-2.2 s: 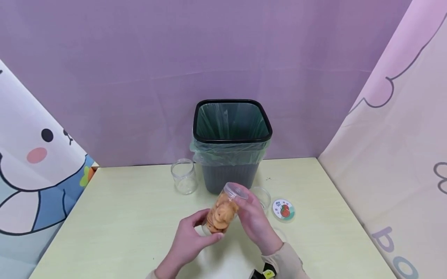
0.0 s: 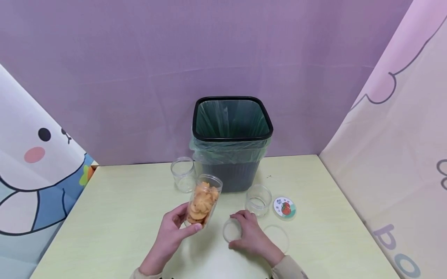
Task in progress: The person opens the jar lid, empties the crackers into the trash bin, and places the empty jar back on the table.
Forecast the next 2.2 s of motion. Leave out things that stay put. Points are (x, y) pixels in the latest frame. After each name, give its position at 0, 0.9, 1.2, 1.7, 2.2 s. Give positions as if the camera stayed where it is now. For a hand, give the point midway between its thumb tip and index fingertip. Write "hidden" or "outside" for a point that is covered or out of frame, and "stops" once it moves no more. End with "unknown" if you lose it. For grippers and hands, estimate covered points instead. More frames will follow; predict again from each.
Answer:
tall clear plastic jar: (203, 202) (199, 199) (192, 196) (181, 186) (178, 180)
bunch of golden crackers: (203, 203) (198, 200) (192, 196) (180, 188) (177, 182)
left hand: (198, 213) (194, 211) (189, 207) (178, 199) (174, 193)
right hand: (229, 232) (237, 209) (255, 178) (266, 131) (260, 118)

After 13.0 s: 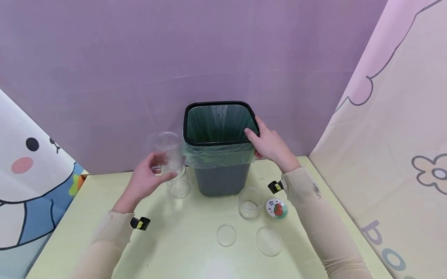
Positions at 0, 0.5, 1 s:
tall clear plastic jar: (168, 154) (143, 177) (140, 193)
left hand: (169, 164) (147, 185) (144, 197)

